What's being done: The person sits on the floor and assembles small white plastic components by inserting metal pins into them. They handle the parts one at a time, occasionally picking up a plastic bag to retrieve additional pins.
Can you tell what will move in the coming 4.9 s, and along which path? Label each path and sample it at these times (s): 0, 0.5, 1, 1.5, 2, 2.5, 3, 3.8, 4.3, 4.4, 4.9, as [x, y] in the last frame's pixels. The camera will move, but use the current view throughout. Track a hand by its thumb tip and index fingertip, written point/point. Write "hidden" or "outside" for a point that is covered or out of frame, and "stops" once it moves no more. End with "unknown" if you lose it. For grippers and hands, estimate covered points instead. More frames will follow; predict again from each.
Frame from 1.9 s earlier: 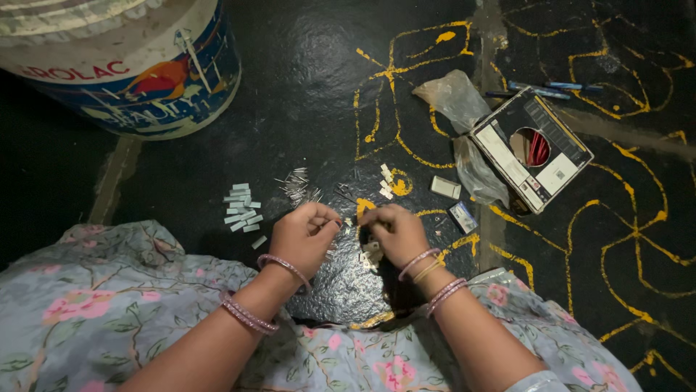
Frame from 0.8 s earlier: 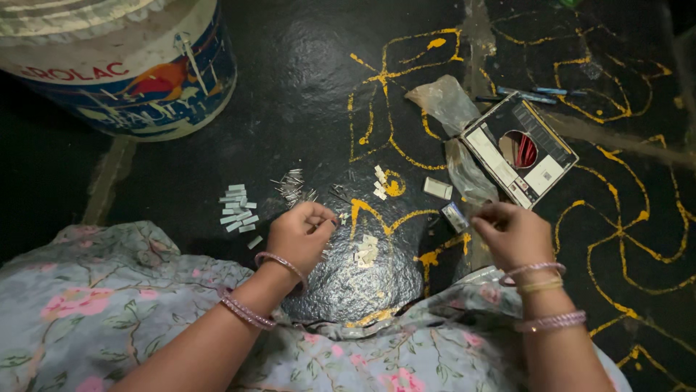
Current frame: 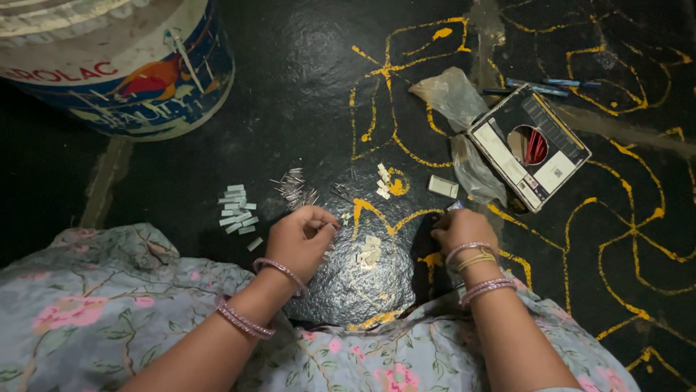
left hand: [333, 229]/[335, 225] [328, 228]/[329, 223] [328, 229]/[328, 226] [346, 228]/[346, 226] [366, 234]/[367, 228] [351, 222]/[352, 218] [329, 218]/[331, 217] [327, 224]/[333, 221] [329, 239]/[351, 222] [328, 240]/[350, 221] [323, 236]/[341, 216]
right hand: [434, 235]/[439, 227] [435, 219]/[436, 222] [424, 230]/[417, 228] [408, 222]/[403, 217] [386, 233]/[380, 225] [395, 228]/[389, 221] [418, 217]/[411, 212] [417, 214]/[409, 211] [414, 213]/[406, 209] [413, 212]/[406, 209] [418, 209]/[410, 206]

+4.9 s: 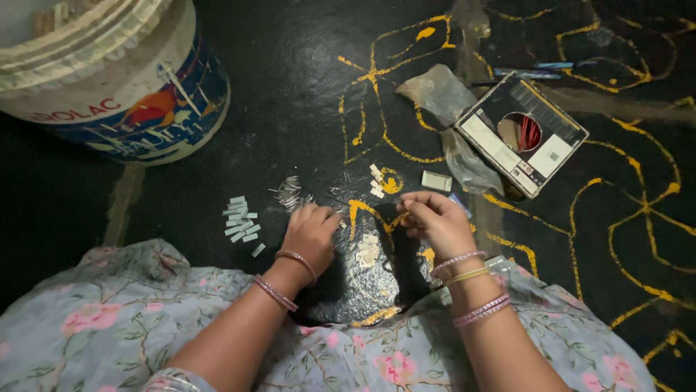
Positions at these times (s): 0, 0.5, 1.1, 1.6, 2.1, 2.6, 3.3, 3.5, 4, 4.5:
left hand: [324, 236]/[339, 216] [326, 239]/[334, 225] [310, 227]/[309, 221] [316, 224]/[315, 221] [319, 225]/[320, 223] [322, 225]/[324, 221] [341, 225]/[342, 214] [346, 232]/[349, 217] [350, 231]/[352, 217] [340, 216]/[344, 211]
right hand: [410, 201]/[404, 200] [464, 186]/[463, 182] [434, 216]/[441, 210] [434, 220]/[433, 213] [404, 207]/[405, 207] [409, 199]/[405, 206] [382, 212]/[375, 223] [377, 217]/[372, 227] [370, 224]/[366, 228] [369, 221]/[364, 224]

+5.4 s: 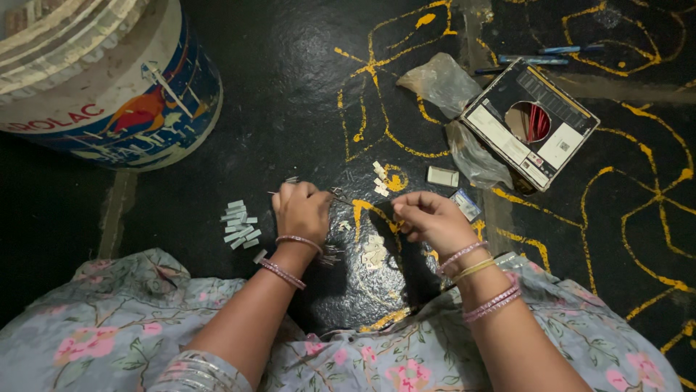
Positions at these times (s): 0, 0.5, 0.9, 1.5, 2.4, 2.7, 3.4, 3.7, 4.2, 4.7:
small white plastic component: hidden hidden hidden hidden hidden [386, 235] [360, 242] [361, 240] stops
left hand: [327, 202]/[331, 202] [326, 202]/[324, 202] [326, 198]/[321, 197] [319, 251]/[313, 242] [324, 241]/[323, 234] [342, 254]/[343, 235] [354, 247]/[358, 238] [351, 245]/[355, 239] [352, 249]/[358, 244] [357, 255]/[361, 247]
right hand: [399, 207]/[395, 207] [403, 204]/[398, 205] [428, 190]/[424, 188] [459, 211]/[462, 203] [415, 216]/[417, 214] [388, 247]/[389, 239] [369, 255]/[370, 246] [370, 252]/[370, 240] [375, 247]/[370, 244] [378, 240]/[370, 253]

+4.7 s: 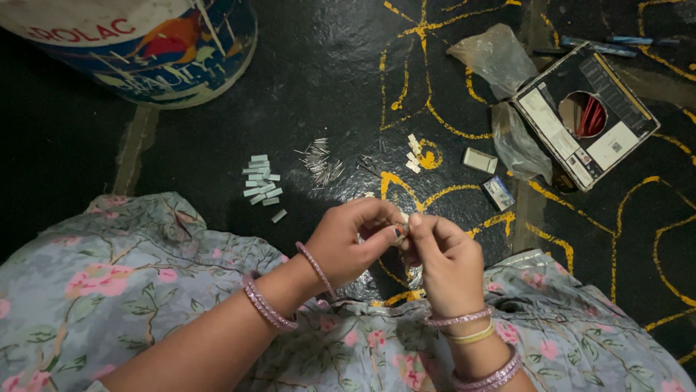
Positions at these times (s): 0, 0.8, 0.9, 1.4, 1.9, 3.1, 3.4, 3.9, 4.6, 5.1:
thin metal pin: [400, 223] [396, 216] stops
left hand: [395, 232]/[400, 224] [391, 221]/[397, 213] [390, 221]/[397, 213] [388, 220]/[395, 212] [388, 218]/[396, 210] [388, 216]/[394, 212] [389, 216]/[394, 214] [390, 214]/[395, 212] [392, 219]/[398, 209] [392, 218]/[399, 207]
right hand: [418, 220]/[405, 232] [406, 230]/[407, 217] [407, 231]/[408, 217] [409, 229]/[416, 210] [410, 224]/[412, 217] [408, 226]/[412, 216] [408, 222]/[425, 212] [412, 220]/[426, 209] [409, 220]/[410, 207] [405, 222]/[421, 212]

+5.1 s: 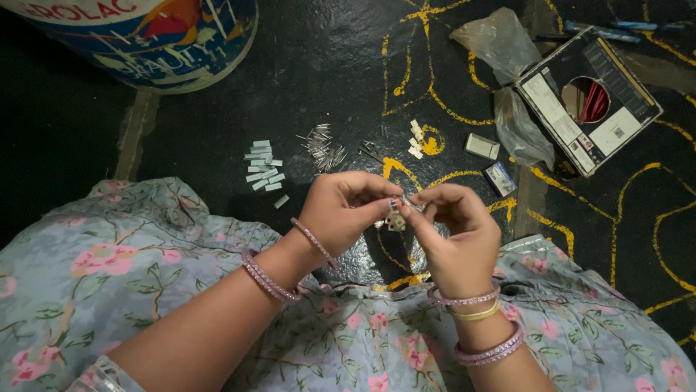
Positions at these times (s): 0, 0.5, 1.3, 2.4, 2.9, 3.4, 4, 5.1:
small white plastic component: [406, 200] [403, 197] [405, 197] [424, 183] [402, 198] [400, 195] [414, 192] [397, 195]
thin metal pin: [398, 198] [397, 196] [398, 192] [397, 188] [397, 193] [395, 189] [386, 178] [393, 191]
left hand: [393, 204]/[400, 194] [392, 202]/[400, 197] [392, 196]/[398, 190] [392, 193]/[398, 184] [392, 196]/[399, 188] [386, 190]/[392, 181] [379, 181]/[383, 170] [387, 193]/[392, 182]
right hand: [406, 209]/[422, 198] [404, 205]/[420, 195] [407, 205]/[425, 191] [437, 194]/[439, 179] [407, 206]/[424, 185] [410, 204]/[430, 184] [423, 198]/[443, 181] [405, 204]/[421, 187]

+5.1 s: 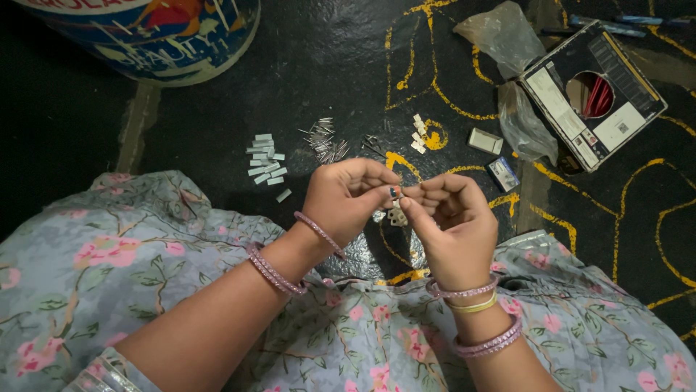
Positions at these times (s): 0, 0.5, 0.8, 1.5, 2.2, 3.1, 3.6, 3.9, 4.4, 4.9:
small white plastic component: [400, 193] [413, 190] [399, 193] [421, 181] [426, 181] [398, 192] stops
thin metal pin: [396, 188] [400, 192] [395, 188] [397, 174] [402, 178] [395, 189] stops
right hand: [408, 201]/[425, 185] [418, 195]/[438, 180] [406, 201]/[424, 185] [433, 187]/[438, 178] [438, 185]/[439, 174] [403, 203]/[406, 188] [408, 198]/[408, 189] stops

